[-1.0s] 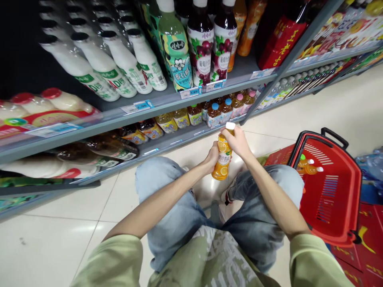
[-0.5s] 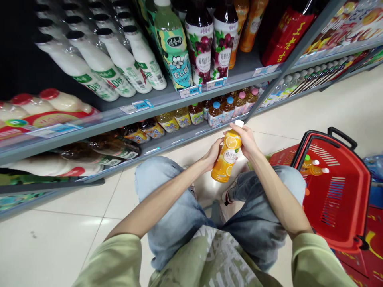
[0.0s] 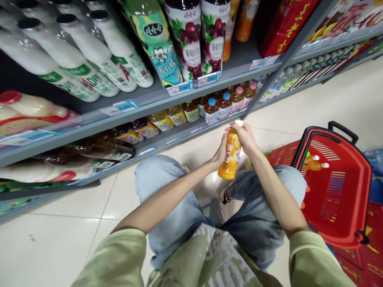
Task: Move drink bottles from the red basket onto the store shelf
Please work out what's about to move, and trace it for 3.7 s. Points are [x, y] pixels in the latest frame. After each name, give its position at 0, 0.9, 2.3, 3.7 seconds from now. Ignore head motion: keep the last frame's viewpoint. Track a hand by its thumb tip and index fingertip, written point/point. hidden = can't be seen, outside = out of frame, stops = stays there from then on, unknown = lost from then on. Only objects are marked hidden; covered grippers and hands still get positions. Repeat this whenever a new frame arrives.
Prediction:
left hand: [223, 134]/[239, 148] [223, 134]/[240, 153] [225, 134]/[240, 153] [230, 143]/[241, 151]

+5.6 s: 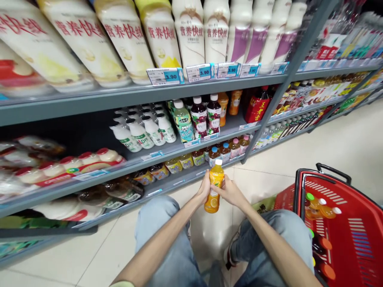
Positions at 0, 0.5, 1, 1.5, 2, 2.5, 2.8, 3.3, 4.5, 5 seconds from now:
orange juice bottle with white cap: [214, 188] [234, 161] [237, 114] [227, 114] [226, 113] [226, 113] [226, 112] stops
right hand: [212, 187]/[217, 181] [230, 159]/[237, 153] [231, 117]/[243, 108] [222, 119]/[231, 109] [220, 125]/[228, 116] [220, 125]/[227, 116] [221, 125]/[227, 116] [234, 124]/[237, 118] [333, 236]/[337, 236] [315, 194]/[318, 193]

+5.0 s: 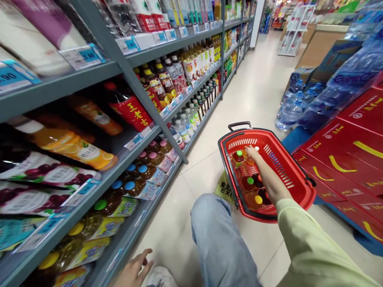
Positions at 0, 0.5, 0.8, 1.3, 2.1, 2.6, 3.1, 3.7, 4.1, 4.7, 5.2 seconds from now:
orange juice bottle with white cap: [248, 159] [249, 160] [252, 158] [182, 194] [143, 227] [149, 220] [150, 216] [154, 212] [156, 209] [152, 223] [150, 230]
left hand: [151, 259]/[155, 252] [150, 265]/[154, 255] [155, 256]/[159, 247] [150, 249]/[137, 227] [160, 259]/[132, 241] [163, 248]/[140, 232] [168, 243]/[160, 231] unknown
right hand: [242, 153]/[243, 150] [248, 159]/[250, 158] [250, 149]/[252, 148] [177, 176]/[184, 154] [129, 183]/[125, 196] [138, 173]/[144, 184] [123, 186]/[135, 190] unknown

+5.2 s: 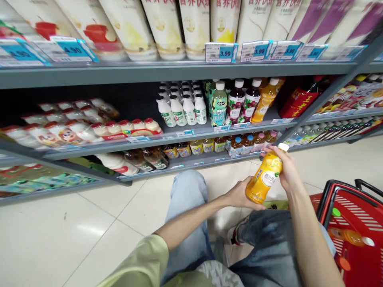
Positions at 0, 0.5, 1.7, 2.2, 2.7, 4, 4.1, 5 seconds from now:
orange juice bottle with white cap: [266, 175] [269, 175] [272, 169] [269, 168] [269, 175] [265, 161] [264, 162] [261, 161]
left hand: [267, 212]/[259, 184] [265, 209]/[259, 179] [251, 186]/[264, 186] [256, 189]/[255, 167] [259, 192]/[259, 184] [255, 176]/[259, 162] [255, 176]/[256, 158] [261, 192]/[260, 165]
right hand: [272, 146]/[269, 147] [274, 151]/[277, 150] [287, 150]/[287, 150] [289, 147]/[288, 147] [285, 150]/[284, 151] [267, 147]/[274, 137] [276, 142]/[273, 137] [284, 140]/[263, 143]

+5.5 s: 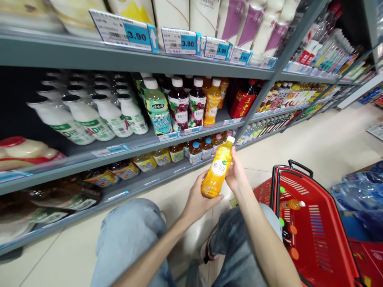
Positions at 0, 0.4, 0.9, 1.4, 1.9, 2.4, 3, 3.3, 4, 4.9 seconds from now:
orange juice bottle with white cap: [218, 168] [216, 166] [218, 177] [216, 177] [219, 177] [217, 176] [223, 181] [226, 158] [244, 136] [218, 111]
left hand: [223, 196]/[210, 172] [216, 192]/[205, 167] [193, 188]/[213, 186] [194, 182]/[211, 195] [210, 197]/[214, 181] [212, 201]/[206, 173] [217, 174]/[218, 169] [238, 157]/[231, 156] [255, 125]/[251, 120] [236, 96]/[237, 91]
right hand: [232, 145]/[221, 152] [235, 144]/[219, 148] [243, 146]/[231, 149] [234, 148]/[230, 151] [239, 145]/[230, 144] [226, 150]/[224, 154] [200, 176]/[210, 146] [209, 165]/[223, 141] [233, 152]/[246, 139] [226, 155]/[224, 150]

